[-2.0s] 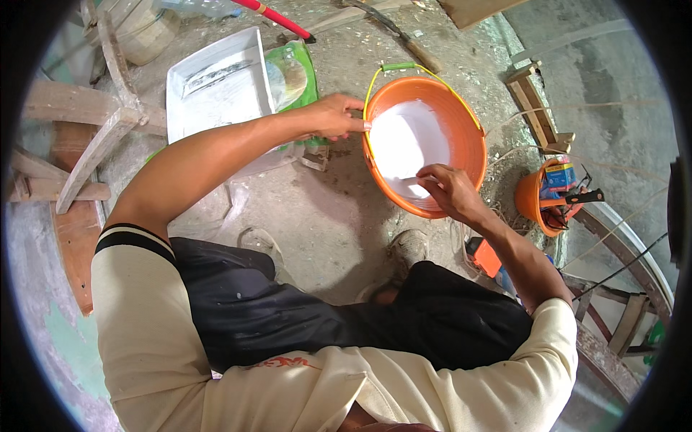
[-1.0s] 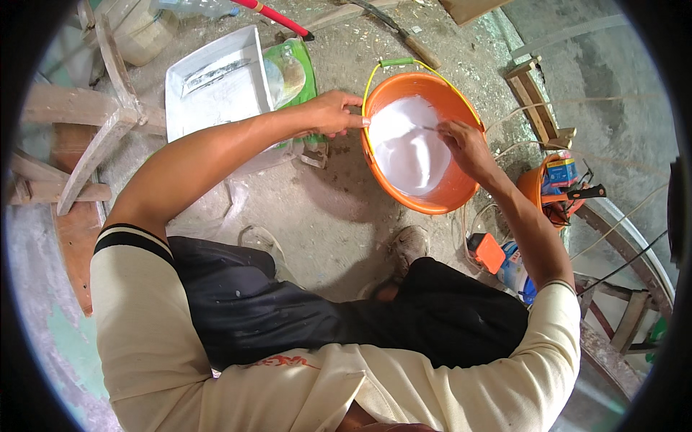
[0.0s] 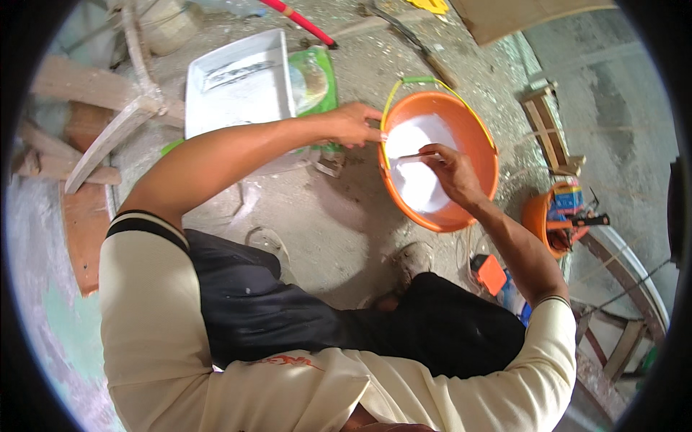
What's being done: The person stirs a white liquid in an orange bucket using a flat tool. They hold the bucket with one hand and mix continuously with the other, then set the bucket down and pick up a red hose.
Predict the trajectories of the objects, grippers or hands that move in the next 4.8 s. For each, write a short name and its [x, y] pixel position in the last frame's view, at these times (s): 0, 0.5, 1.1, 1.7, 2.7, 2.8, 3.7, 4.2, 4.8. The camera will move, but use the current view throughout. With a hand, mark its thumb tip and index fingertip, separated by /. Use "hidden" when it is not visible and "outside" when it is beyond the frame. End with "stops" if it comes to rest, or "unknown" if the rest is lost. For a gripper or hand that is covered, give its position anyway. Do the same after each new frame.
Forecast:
flat stirring stick: [415, 158] [417, 185] [416, 188] [414, 190] [437, 143] [437, 163] [410, 178] [421, 190] [428, 185]
right hand: [424, 162]/[423, 154] [429, 185]/[426, 177] [427, 190]/[426, 183] [424, 195]/[423, 188] [446, 151]/[444, 143] [449, 171]/[447, 164] [423, 182]/[420, 176] [428, 197]/[428, 189] [435, 191]/[434, 183]

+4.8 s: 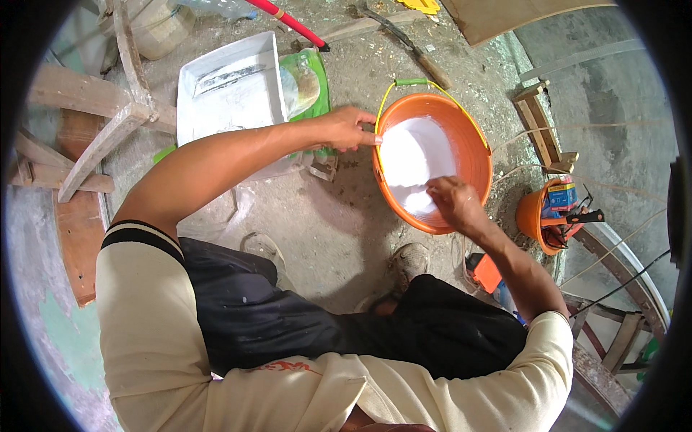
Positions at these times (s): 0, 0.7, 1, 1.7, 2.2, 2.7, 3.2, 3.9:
flat stirring stick: [424, 188] [410, 189] [426, 140] [438, 152] [422, 137] [411, 167] [421, 196] [414, 194]
right hand: [431, 194]/[430, 186] [420, 189]/[419, 181] [437, 149]/[436, 141] [449, 161]/[445, 153] [435, 145]/[431, 137] [422, 172]/[419, 165] [432, 200]/[430, 192] [426, 199]/[422, 191]

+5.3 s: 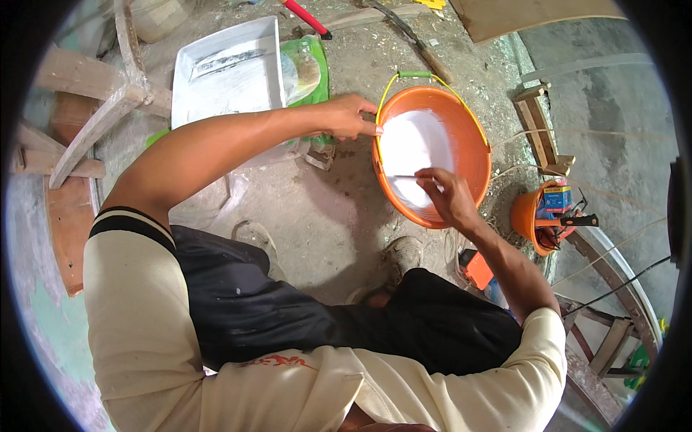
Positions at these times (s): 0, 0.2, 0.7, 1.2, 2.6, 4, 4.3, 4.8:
flat stirring stick: [410, 177] [433, 136] [412, 149] [417, 186] [410, 152] [432, 135] [420, 187] [436, 162]
right hand: [423, 183]/[419, 175] [444, 148]/[442, 140] [425, 159]/[422, 151] [430, 189]/[428, 181] [423, 159]/[421, 152] [437, 143]/[435, 135] [429, 191]/[426, 184] [441, 170]/[439, 163]

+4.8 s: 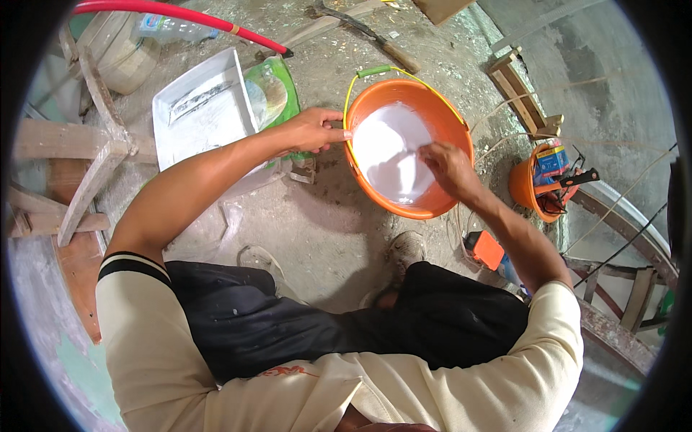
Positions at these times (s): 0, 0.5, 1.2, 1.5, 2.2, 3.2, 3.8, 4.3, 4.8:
flat stirring stick: [415, 152] [402, 124] [401, 120] [403, 171] [405, 156] [391, 176] [405, 171] [405, 129] [383, 148]
right hand: [422, 159]/[419, 153] [412, 134]/[408, 126] [413, 126]/[409, 119] [417, 179]/[412, 171] [422, 165]/[416, 157] [404, 177]/[402, 169] [414, 179]/[410, 170] [411, 138]/[409, 131] [391, 150]/[388, 141]

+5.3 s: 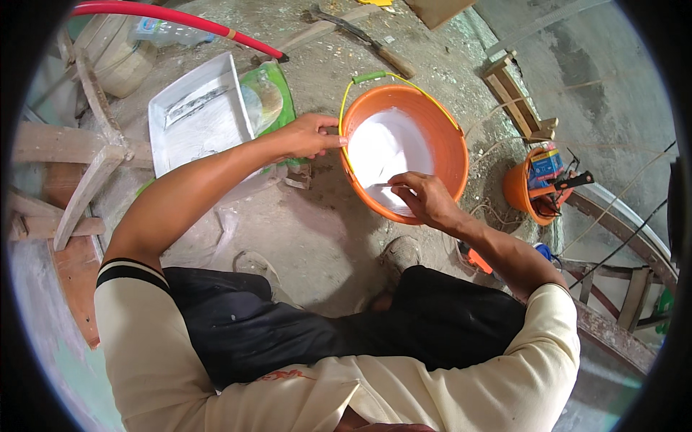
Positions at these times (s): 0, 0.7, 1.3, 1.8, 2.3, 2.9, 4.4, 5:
flat stirring stick: [385, 185] [380, 177] [385, 183] [411, 177] [413, 143] [417, 132] [399, 182] [399, 181]
right hand: [398, 188]/[394, 180] [394, 179]/[390, 172] [398, 183]/[394, 175] [420, 178]/[417, 172] [424, 150]/[420, 144] [427, 141]/[423, 133] [408, 178]/[406, 172] [409, 176]/[406, 170]

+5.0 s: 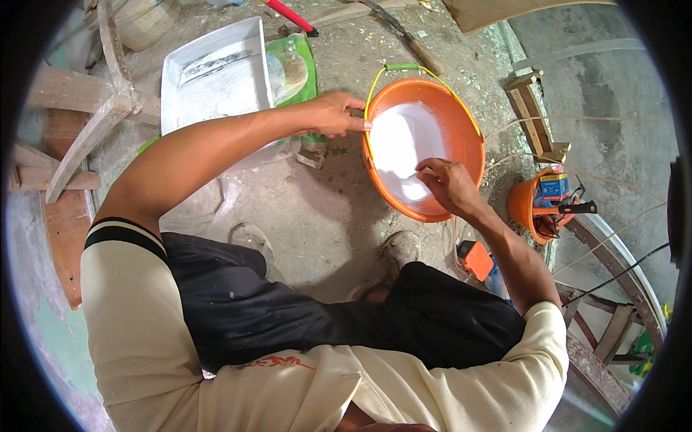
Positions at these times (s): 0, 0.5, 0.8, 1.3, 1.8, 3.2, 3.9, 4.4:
orange bucket with yellow handle: [424, 149] [424, 149] [424, 150] [423, 150] [424, 150] [423, 150] [445, 169] [451, 176]
flat stirring stick: [413, 176] [432, 160] [402, 143] [406, 176] [421, 168] [403, 161] [433, 176] [454, 187]
left hand: [373, 128]/[373, 116] [373, 128]/[373, 117] [372, 128]/[372, 116] [373, 128]/[372, 117] [373, 128]/[372, 116] [372, 125]/[371, 111] [402, 156]/[406, 135] [410, 168]/[415, 144]
right hand: [424, 173]/[422, 166] [439, 162]/[437, 155] [415, 144]/[414, 137] [418, 175]/[416, 169] [431, 171]/[429, 163] [415, 162]/[414, 154] [449, 170]/[443, 168] [463, 184]/[461, 183]

